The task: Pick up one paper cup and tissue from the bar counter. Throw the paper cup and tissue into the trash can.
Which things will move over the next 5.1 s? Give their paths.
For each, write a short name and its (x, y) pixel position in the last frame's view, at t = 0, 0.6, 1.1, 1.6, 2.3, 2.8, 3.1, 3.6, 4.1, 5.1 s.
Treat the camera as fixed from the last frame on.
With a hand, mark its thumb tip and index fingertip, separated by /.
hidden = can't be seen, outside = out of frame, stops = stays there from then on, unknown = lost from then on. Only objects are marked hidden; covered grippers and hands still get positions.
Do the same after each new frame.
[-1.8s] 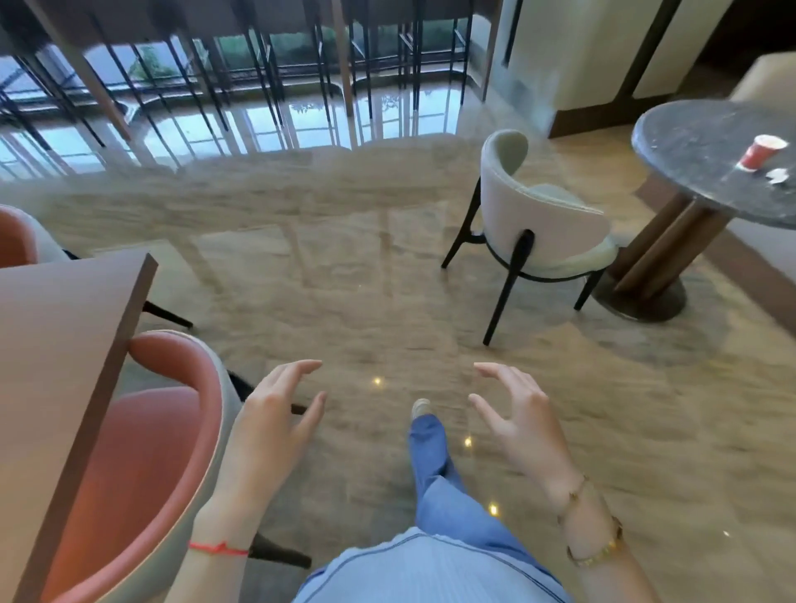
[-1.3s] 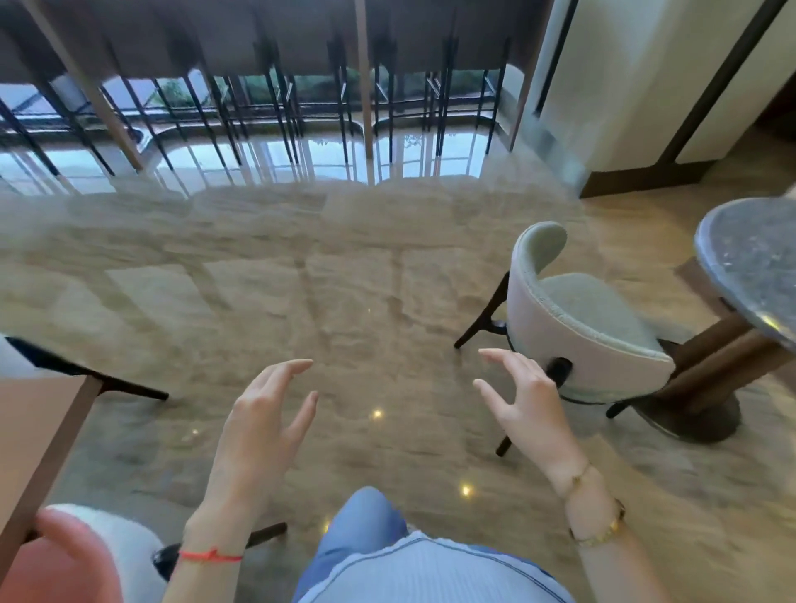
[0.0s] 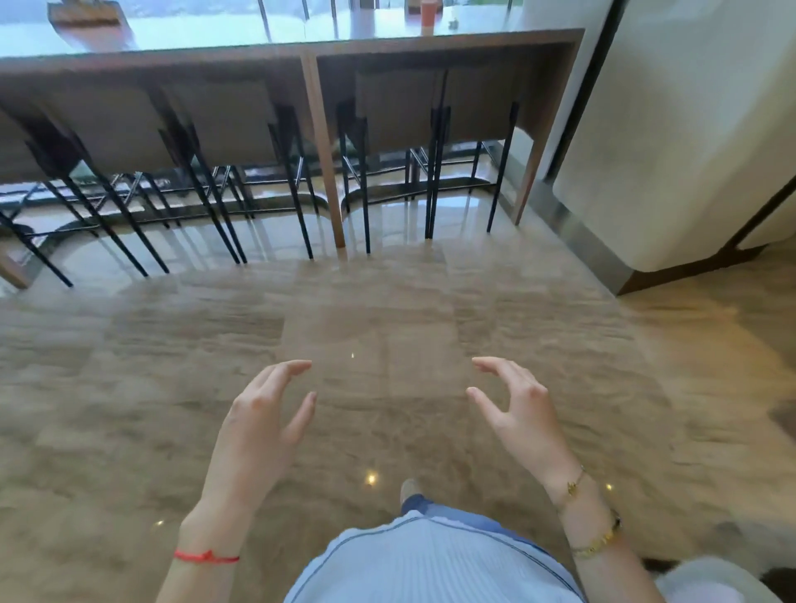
red paper cup: (428, 12) (428, 12) (428, 12) (428, 12) (428, 12) (428, 12) (430, 10) (444, 14) (452, 38) (440, 107)
crumpled white tissue: (453, 24) (453, 24) (453, 24) (453, 24) (453, 24) (453, 19) (453, 19) (476, 22) (480, 54) (393, 139)
left hand: (311, 402)/(309, 370) (324, 196)/(322, 181) (326, 96)/(324, 85) (365, 49)/(363, 38) (410, 7)/outside (432, 11)/outside (435, 12)/outside (446, 20)/outside (450, 40)/(454, 23) (423, 106)/(448, 91)
right hand: (470, 395)/(472, 366) (407, 202)/(408, 189) (384, 103)/(386, 94) (411, 60)/(412, 52) (445, 11)/(448, 7) (451, 21)/(452, 19) (453, 20)/(451, 20) (473, 24)/(473, 20) (476, 54)/(480, 49) (391, 134)/(399, 130)

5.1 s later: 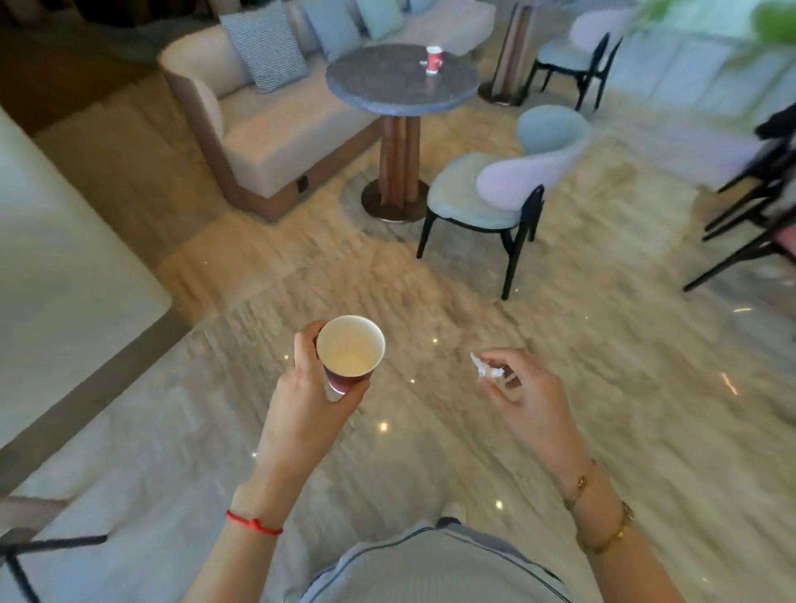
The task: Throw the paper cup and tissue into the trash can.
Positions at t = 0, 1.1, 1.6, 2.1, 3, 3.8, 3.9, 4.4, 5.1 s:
red paper cup: (350, 352) (725, 169) (755, 125) (769, 80) (772, 21) outside outside outside outside
crumpled white tissue: (488, 369) outside outside outside outside outside outside outside outside
left hand: (373, 380)/(331, 331) (728, 189)/(733, 149) (760, 140)/(760, 109) (777, 91)/(770, 67) (773, 30)/(775, 11) outside outside outside outside
right hand: (480, 384)/(478, 361) outside outside outside outside outside outside outside outside

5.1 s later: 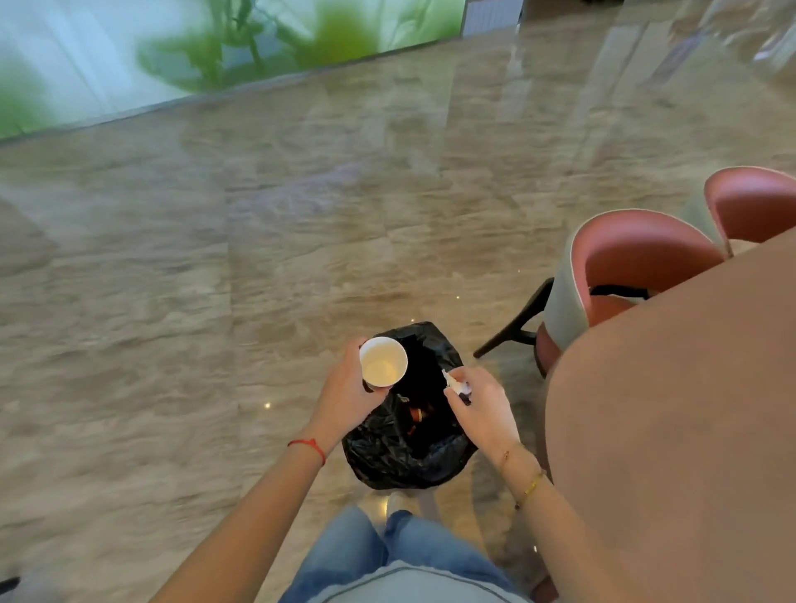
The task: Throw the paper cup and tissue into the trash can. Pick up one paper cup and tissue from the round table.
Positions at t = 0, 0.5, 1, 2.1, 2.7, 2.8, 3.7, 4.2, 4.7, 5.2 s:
red paper cup: (382, 363) (394, 343) hidden hidden hidden hidden hidden hidden hidden hidden
crumpled white tissue: (456, 384) (417, 375) hidden hidden hidden hidden hidden hidden hidden hidden
left hand: (396, 388)/(373, 343) (375, 342)/(370, 311) (302, 364)/(299, 340) unknown
right hand: (448, 389)/(447, 378) (440, 344)/(444, 331) (408, 339)/(408, 316) outside unknown

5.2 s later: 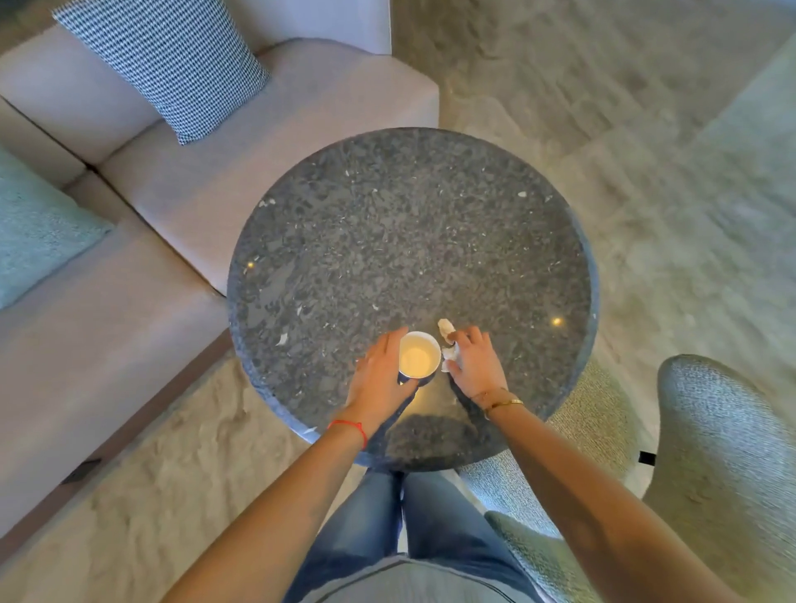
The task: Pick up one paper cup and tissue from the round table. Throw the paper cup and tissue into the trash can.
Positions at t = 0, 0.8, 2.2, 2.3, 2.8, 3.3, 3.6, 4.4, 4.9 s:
red paper cup: (418, 357) (362, 389) (374, 384) (375, 407) outside outside outside hidden hidden
crumpled white tissue: (450, 349) (462, 394) (462, 418) (467, 456) outside outside outside hidden hidden
left hand: (421, 379)/(406, 331) (362, 419)/(350, 364) (368, 414)/(370, 355) (366, 438)/(373, 377) outside/(472, 601) outside outside unknown
right hand: (449, 359)/(453, 336) (461, 391)/(464, 388) (461, 415)/(469, 405) (463, 454)/(474, 444) outside outside outside unknown

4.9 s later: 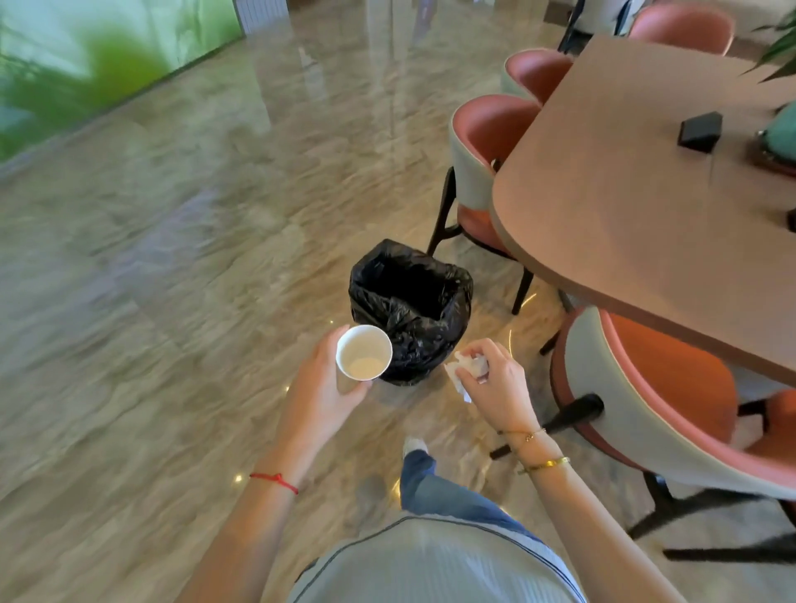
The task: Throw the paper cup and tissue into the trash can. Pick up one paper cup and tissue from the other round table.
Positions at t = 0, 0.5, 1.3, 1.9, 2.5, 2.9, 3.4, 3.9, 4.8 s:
red paper cup: (363, 354) (380, 210) (393, 203) hidden hidden hidden hidden hidden hidden
crumpled white tissue: (468, 372) (439, 229) (409, 208) hidden hidden hidden hidden hidden hidden
left hand: (370, 381)/(348, 327) (383, 230)/(374, 200) (386, 187)/(395, 177) (439, 192)/(458, 182) (604, 394)/(656, 392) outside outside unknown
right hand: (461, 369)/(463, 358) (438, 228)/(440, 221) (441, 200)/(449, 195) (479, 243)/(501, 233) (596, 537)/(646, 556) outside unknown

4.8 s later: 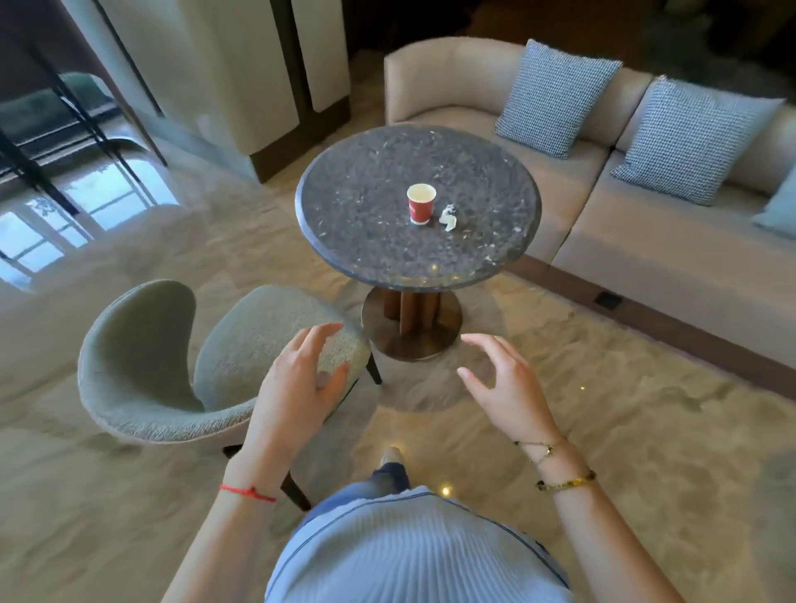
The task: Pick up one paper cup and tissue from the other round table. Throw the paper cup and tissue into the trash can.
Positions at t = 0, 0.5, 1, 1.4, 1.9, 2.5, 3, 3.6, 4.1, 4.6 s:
red paper cup: (422, 204) (422, 204) (422, 204) (422, 201) (410, 198) (371, 297) outside outside hidden hidden
crumpled white tissue: (448, 219) (448, 219) (448, 219) (448, 215) (443, 199) (402, 247) (370, 509) outside hidden hidden
left hand: (346, 365)/(341, 326) (400, 216)/(393, 184) (435, 196)/(412, 168) (434, 203)/(407, 179) (423, 197)/(399, 175) (403, 284)/(351, 282) outside unknown
right hand: (463, 370)/(463, 339) (477, 220)/(478, 202) (460, 199)/(455, 185) (450, 214)/(443, 209) (443, 196)/(445, 196) (399, 243)/(400, 240) (365, 501)/(360, 499) outside unknown

